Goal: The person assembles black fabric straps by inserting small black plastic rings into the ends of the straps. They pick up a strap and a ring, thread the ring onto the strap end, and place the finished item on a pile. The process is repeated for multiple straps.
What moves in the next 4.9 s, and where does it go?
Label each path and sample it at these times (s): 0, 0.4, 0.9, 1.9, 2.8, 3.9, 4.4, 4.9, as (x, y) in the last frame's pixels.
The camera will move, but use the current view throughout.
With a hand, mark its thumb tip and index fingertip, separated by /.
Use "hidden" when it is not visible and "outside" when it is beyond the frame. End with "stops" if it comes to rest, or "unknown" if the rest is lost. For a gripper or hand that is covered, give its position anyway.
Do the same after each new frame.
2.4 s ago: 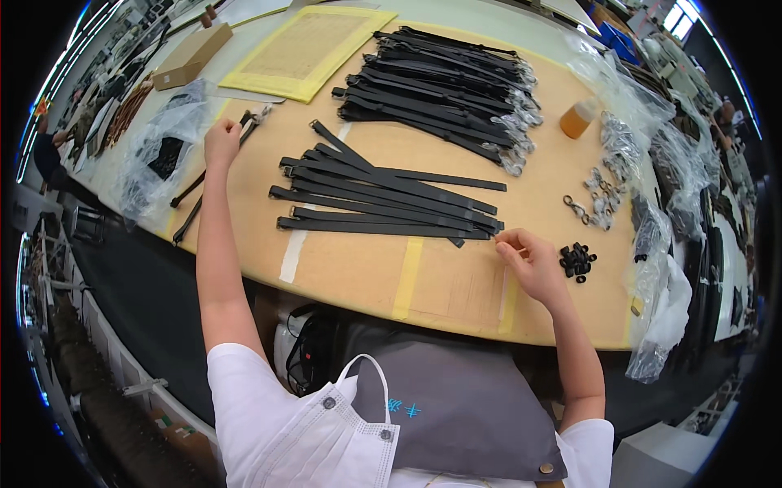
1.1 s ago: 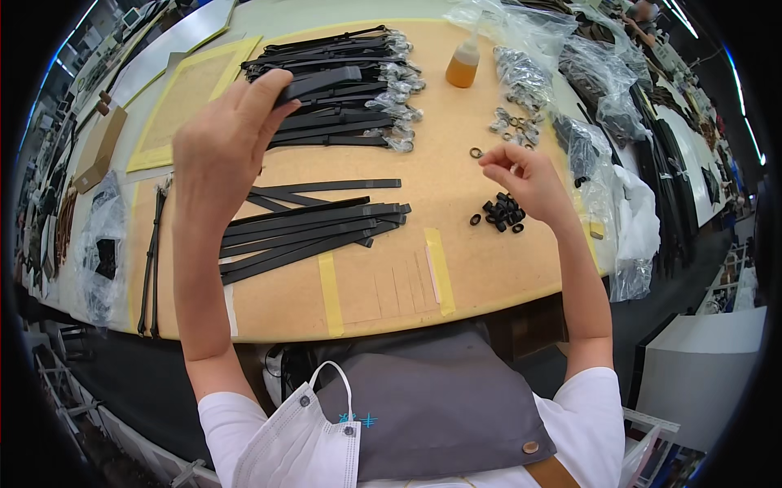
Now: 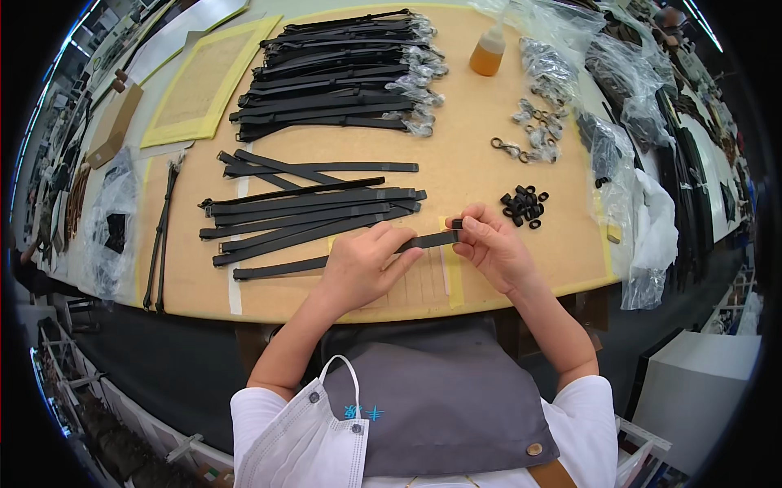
black strap with buckle: (348, 259) (350, 256) (348, 257) (334, 246) (332, 268) (328, 268) (336, 274) (340, 275)
plastic-wrapped metal clasp: hidden hidden hidden (448, 204) (443, 222) (434, 273) stops
left hand: (418, 253)/(410, 238) (416, 248)/(410, 232) (415, 246)/(410, 229) (405, 228)/(403, 206) (419, 237)/(411, 220) (418, 278)/(419, 263) (425, 283)/(424, 267) (422, 284)/(423, 265)
right hand: (471, 220)/(464, 217) (472, 221)/(470, 217) (453, 235)/(450, 215) (455, 215)/(453, 198) (440, 229)/(453, 232) (443, 262)/(432, 253) stops

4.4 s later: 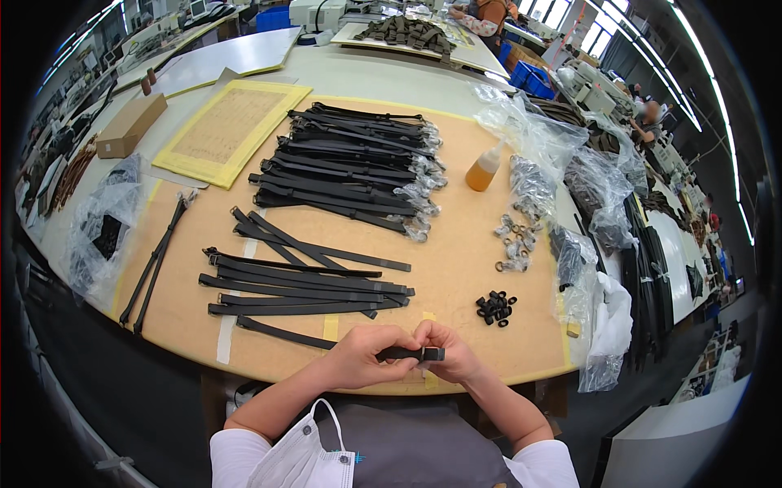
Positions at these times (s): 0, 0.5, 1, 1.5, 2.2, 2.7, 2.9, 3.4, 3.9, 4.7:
left hand: (412, 363)/(413, 350) (409, 364)/(411, 348) (404, 360)/(408, 347) (400, 362)/(406, 349) (398, 360)/(399, 345) (398, 361)/(399, 346) (397, 360)/(402, 344) (384, 367)/(393, 344) (396, 374)/(390, 370) (367, 370)/(371, 357)
right hand: (428, 351)/(420, 343) (426, 352)/(419, 343) (424, 350)/(408, 349) (406, 358)/(404, 356) (409, 351)/(411, 358) (407, 351)/(410, 356) (405, 352)/(407, 356) (397, 364)/(398, 359) (400, 378)/(406, 373) (406, 363)/(417, 380)

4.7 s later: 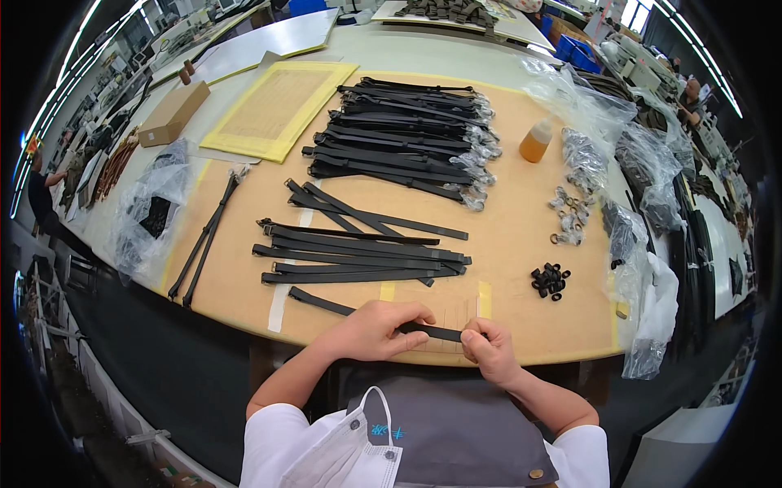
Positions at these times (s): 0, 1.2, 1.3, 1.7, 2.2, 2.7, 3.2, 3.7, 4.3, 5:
black strap with buckle: (379, 321) (210, 245) (211, 239) stops
black strap with buckle: (381, 218) (381, 218) (381, 218) (381, 218) (385, 202) (394, 248) (382, 305) (396, 297) (398, 299) (387, 289)
small black plastic ring: hidden hidden hidden hidden hidden hidden hidden (502, 273) (472, 301) hidden
left hand: (422, 337)/(427, 324) (219, 223)/(219, 220) (223, 216)/(222, 213) (272, 197)/(271, 192) (386, 211)/(393, 193) (314, 226)/(327, 208) (446, 319)/(448, 304) (463, 300)/(465, 286) (473, 312)/(478, 291) (456, 280)/(456, 263)
right hand: (461, 332)/(470, 350) (571, 262)/(570, 253) (560, 266)/(559, 259) (505, 265)/(503, 262) (455, 213)/(462, 212) (504, 258)/(499, 268) (513, 280)/(517, 271) (505, 274)/(505, 276) (476, 301)/(476, 286) (514, 259)/(514, 249)

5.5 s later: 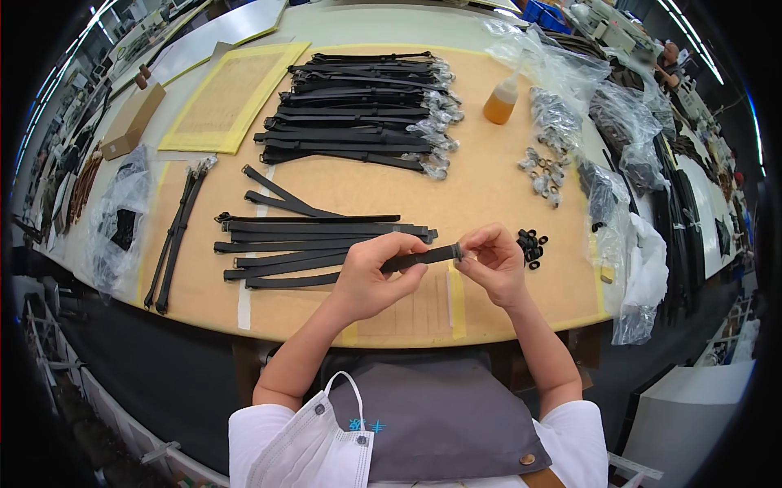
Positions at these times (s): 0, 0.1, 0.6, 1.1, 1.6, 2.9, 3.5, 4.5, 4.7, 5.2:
black strap with buckle: (354, 274) (354, 275) (354, 280) (350, 292) (346, 291) (347, 293) (348, 294) (350, 310) (337, 317) (280, 292)
plastic-wrapped metal clasp: (463, 254) (462, 254) (440, 274) (445, 303) hidden hidden hidden hidden hidden hidden
left hand: (422, 267)/(422, 250) (420, 267)/(420, 250) (432, 282)/(432, 265) (430, 306)/(435, 293) (429, 303)/(427, 286) (425, 301)/(427, 285) (412, 306)/(429, 284) (417, 329)/(403, 333) (409, 331)/(398, 335) (292, 293)/(287, 273)
right hand: (458, 264)/(470, 244) (460, 265)/(472, 246) (451, 278)/(450, 260) (452, 296)/(443, 285) (439, 292)/(435, 295) (437, 293)/(440, 298) (424, 297)/(431, 301) (420, 333)/(418, 340) (416, 333)/(420, 344) (386, 279)/(385, 270)

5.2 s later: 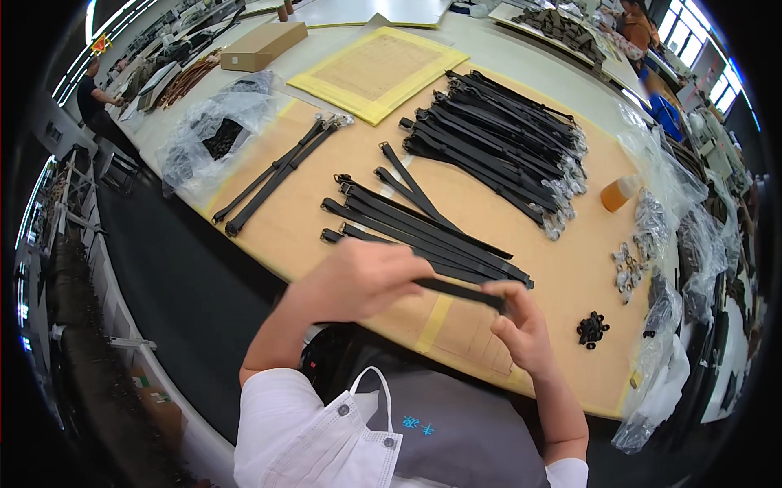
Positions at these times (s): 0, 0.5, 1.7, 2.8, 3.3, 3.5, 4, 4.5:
black strap with buckle: (409, 279) (272, 172) stops
black strap with buckle: (423, 217) (422, 218) (409, 239) (428, 306) (435, 300) (436, 298) (438, 293) (448, 283)
plastic-wrapped metal clasp: hidden hidden hidden hidden hidden (567, 276) (568, 280) (550, 313)
handful of wrapped metal clasps: hidden hidden hidden (643, 234) (611, 263) (620, 261) (610, 259) (610, 259)
left hand: (414, 284)/(419, 265) (288, 157)/(287, 145) (461, 235)/(513, 221) (498, 336)/(499, 321) (502, 333)/(507, 319) (501, 331)/(506, 317) (502, 325)/(514, 310) (518, 310)/(524, 296)
right hand: (498, 308)/(496, 300) (510, 259)/(512, 250) (574, 322)/(601, 303) (640, 220)/(649, 228) (610, 270)/(618, 265) (625, 266)/(632, 261) (571, 287)/(571, 275) (561, 315)/(552, 311)

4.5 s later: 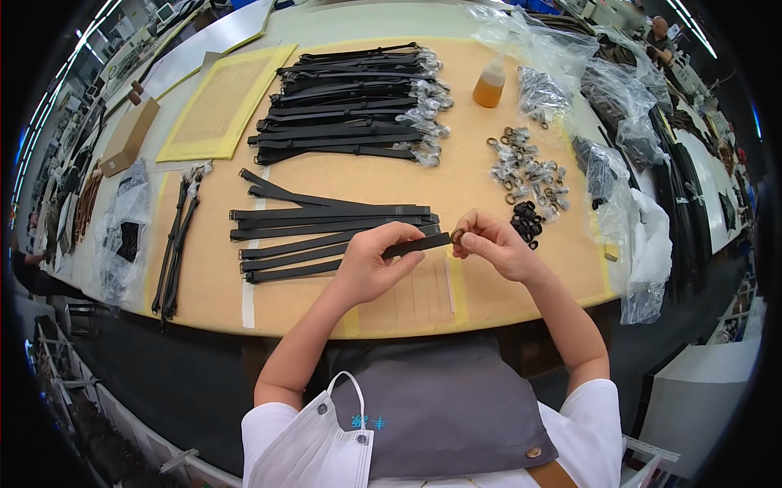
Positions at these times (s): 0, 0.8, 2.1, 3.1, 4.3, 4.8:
black strap with buckle: (349, 262) (348, 285) (347, 278) (352, 283) (349, 280) (342, 287)
small black plastic ring: hidden (536, 237) (455, 264) hidden (407, 279) hidden
plastic-wrapped metal clasp: hidden hidden hidden (516, 198) (434, 280) (432, 296)
left hand: (418, 255)/(418, 238) (428, 283)/(429, 281) (421, 277)/(420, 262) (428, 290)/(429, 270) (419, 288)/(419, 273) (423, 300)/(427, 288)
right hand: (466, 236)/(457, 237) (538, 236)/(542, 228) (464, 254)/(452, 260) (517, 197)/(515, 187) (448, 276)/(443, 269) (429, 294)/(429, 294)

